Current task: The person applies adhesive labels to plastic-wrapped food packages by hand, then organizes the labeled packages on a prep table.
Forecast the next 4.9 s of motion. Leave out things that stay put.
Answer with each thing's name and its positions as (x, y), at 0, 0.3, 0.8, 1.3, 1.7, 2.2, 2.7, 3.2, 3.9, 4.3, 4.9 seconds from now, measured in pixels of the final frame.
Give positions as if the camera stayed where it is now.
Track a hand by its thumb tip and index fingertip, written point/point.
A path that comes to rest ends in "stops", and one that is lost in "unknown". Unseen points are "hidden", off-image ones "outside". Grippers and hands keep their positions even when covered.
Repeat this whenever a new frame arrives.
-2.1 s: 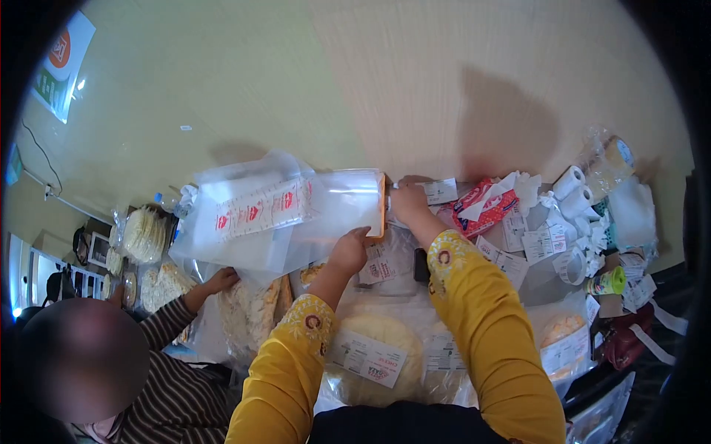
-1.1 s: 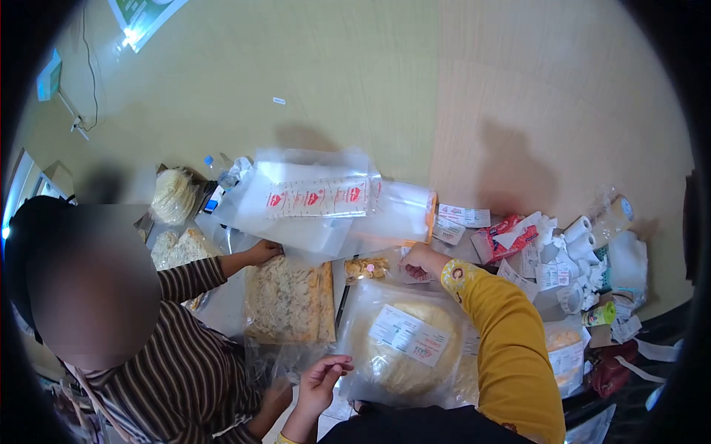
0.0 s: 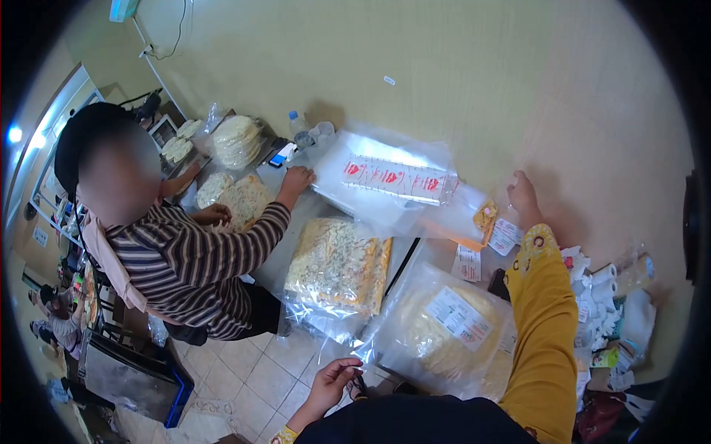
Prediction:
white product label with brown picture: hidden hidden hidden hidden hidden (617, 377) (628, 380) (616, 408) (551, 402) (542, 383) (537, 364)
left hand: (352, 369)/(359, 362) (333, 368)/(340, 361) (308, 363)/(316, 358) (343, 361)/(350, 360) (441, 367)/(444, 361) (497, 381)/(498, 372) (493, 385)/(495, 372) (541, 402)/(547, 384) (539, 394)/(543, 387) (526, 379)/(536, 356) (516, 367)/(526, 355)
right hand: (510, 186)/(515, 176) (513, 193)/(516, 178) (549, 349)/(554, 351) outside (595, 424)/(597, 421) (614, 373)/(611, 378) (621, 384)/(620, 387) (604, 410)/(604, 407) (573, 423)/(572, 419) (594, 353)/(593, 350) (610, 340)/(610, 331)

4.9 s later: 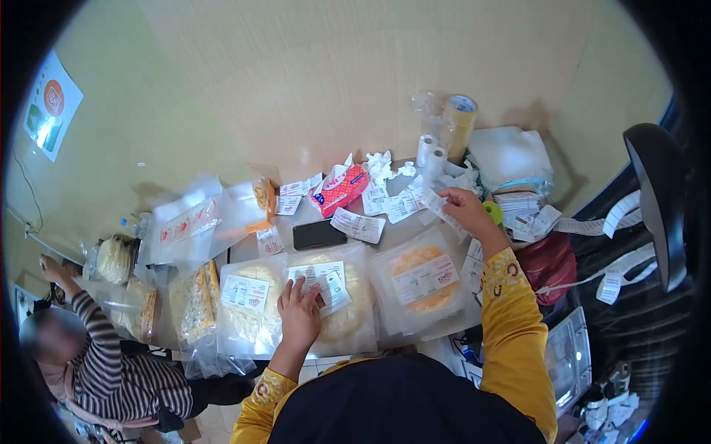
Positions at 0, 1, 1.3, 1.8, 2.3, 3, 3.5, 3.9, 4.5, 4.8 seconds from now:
white product label with brown picture: (320, 294) (299, 313) (299, 313) (299, 313) (299, 313) (299, 313) (299, 313) (299, 313) (299, 313) (313, 314)
long strip of small white stickers: (443, 211) (351, 296) (353, 296) (339, 289) (350, 303) (346, 281) (348, 279) (342, 272) (387, 269) (424, 213)
left hand: (313, 305)/(316, 290) (324, 262)/(336, 262) (324, 264)/(334, 264) (326, 264)/(334, 271) (327, 262)/(331, 270) (326, 258)/(336, 268) (327, 259)/(338, 265) (325, 259)/(335, 264) (322, 262)/(334, 265) (321, 304)/(317, 291)
right hand: (443, 208)/(438, 199) (367, 319)/(365, 310) (383, 333)/(384, 324) (331, 281)/(327, 275) (335, 283)/(332, 278) (326, 318)/(326, 317) (331, 314)/(325, 311) (330, 308)/(328, 298) (391, 263)/(391, 254) (419, 214)/(416, 200)

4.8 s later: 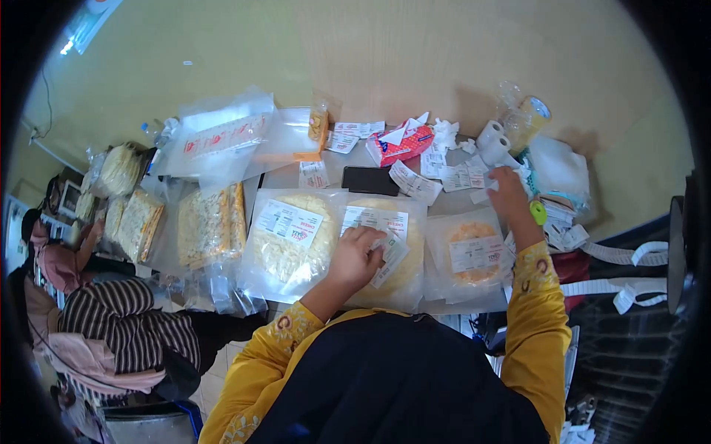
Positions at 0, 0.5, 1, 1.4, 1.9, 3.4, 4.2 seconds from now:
white product label with brown picture: (387, 260) (384, 265) (307, 327) (238, 343) (183, 328) (194, 252) (197, 226)
square pizza in clear plastic bag: (208, 225) (208, 225) (208, 225) (208, 225) (201, 234) (196, 239) (179, 239)
left hand: (382, 251)/(380, 237) (383, 265)/(373, 231) (316, 318)/(314, 311) (197, 327)/(190, 315) (163, 291)/(165, 291) (176, 315)/(178, 309) (192, 321)/(193, 311)
right hand: (491, 190)/(493, 176) (393, 251)/(385, 230) (337, 313)/(334, 301) (253, 335)/(256, 331) (196, 326)/(194, 324) (195, 260)/(197, 257) (192, 246)/(196, 254)

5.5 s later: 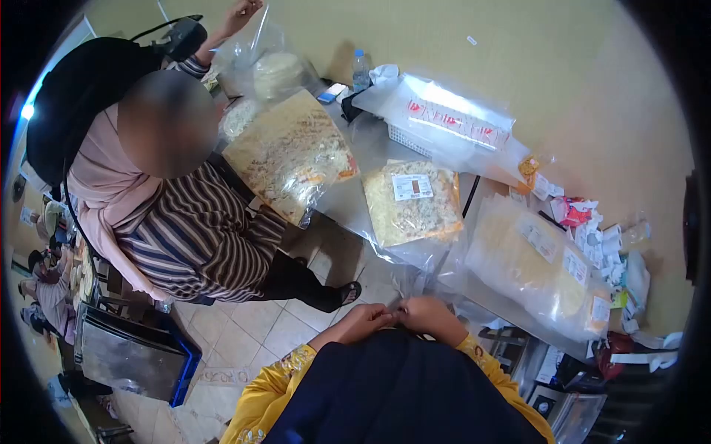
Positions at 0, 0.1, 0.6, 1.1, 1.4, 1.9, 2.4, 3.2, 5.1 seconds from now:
white product label with brown picture: (412, 186) (412, 186) (412, 186) (411, 187) (403, 190) (404, 191) (414, 212) hidden hidden
square pizza in clear plastic bag: (411, 204) (411, 204) (412, 203) (412, 203) (406, 202) (404, 205) (434, 208) (568, 403) outside
left hand: (390, 318)/(390, 322) (386, 312)/(388, 316) (390, 254)/(396, 266) (370, 254)/(375, 260) (336, 242)/(345, 251) (351, 236)/(360, 252) (338, 226)/(347, 231) (559, 356)/(552, 363) (502, 430)/(500, 429)
right hand: (397, 318)/(397, 304) (399, 325)/(398, 319) (456, 226)/(466, 213) (448, 242)/(464, 229) (444, 267)/(452, 253) (432, 254)/(429, 262) (459, 255)/(447, 259) outside outside

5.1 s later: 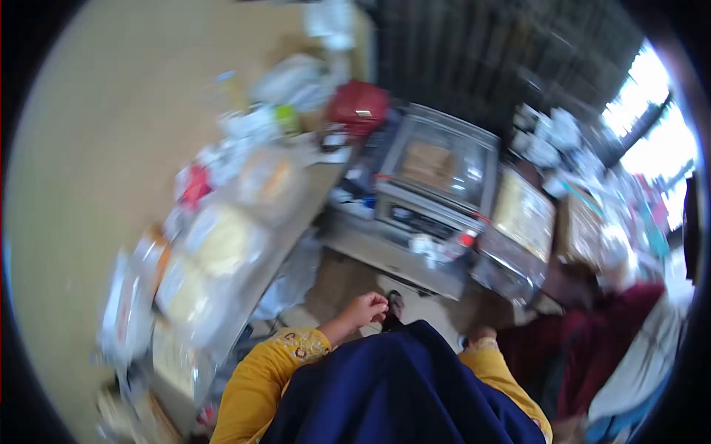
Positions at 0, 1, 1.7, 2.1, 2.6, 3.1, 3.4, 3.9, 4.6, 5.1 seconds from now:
white product label with brown picture: hidden hidden (315, 101) (324, 109) (329, 102) (340, 91) (327, 75) (194, 149) (159, 273) (212, 233)
left hand: (382, 307)/(383, 305) (269, 381)/(270, 380) (260, 298)/(261, 300) (267, 326)/(267, 328) (271, 357)/(275, 359) (285, 369)/(285, 369) (253, 385)/(255, 385) (192, 398)/(192, 395) (159, 356)/(161, 350) (186, 279)/(183, 269)
right hand: (471, 333)/(473, 333) (208, 307)/(209, 302) (313, 97)/(324, 93) (326, 105)/(330, 101) (323, 107)/(329, 100) (338, 89)/(343, 89) (329, 72)/(331, 75) (208, 150)/(209, 146) (168, 266)/(169, 264) (211, 222)/(209, 218)

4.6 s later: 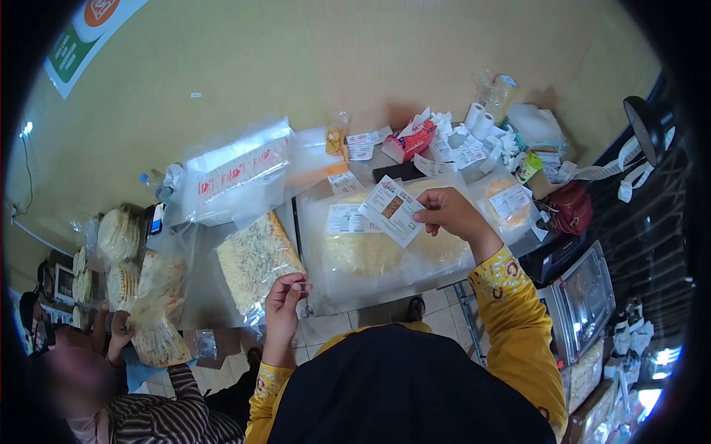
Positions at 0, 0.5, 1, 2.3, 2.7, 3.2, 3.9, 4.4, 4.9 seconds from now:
long strip of small white stickers: hidden hidden hidden hidden (472, 206) (468, 231) (467, 239) (465, 238) (450, 215)
white product label with brown picture: (393, 210) (444, 212) (437, 217) (440, 210) hidden hidden hidden hidden (437, 224)
left hand: (296, 284)/(301, 277) (421, 244)/(423, 230) (453, 249)/(452, 229) (457, 226)/(454, 206) (473, 193)/(468, 182) (467, 198)/(457, 194) (473, 190)/(459, 182) (471, 186)/(459, 180) (448, 177)/(448, 177)
right hand: (418, 216)/(418, 214) (454, 203)/(450, 195) (512, 168)/(511, 165) (521, 136)/(513, 118) (502, 206)/(490, 178) (482, 208)/(480, 200) (489, 198)/(488, 193) (487, 194)/(487, 190) (448, 225)/(446, 223)

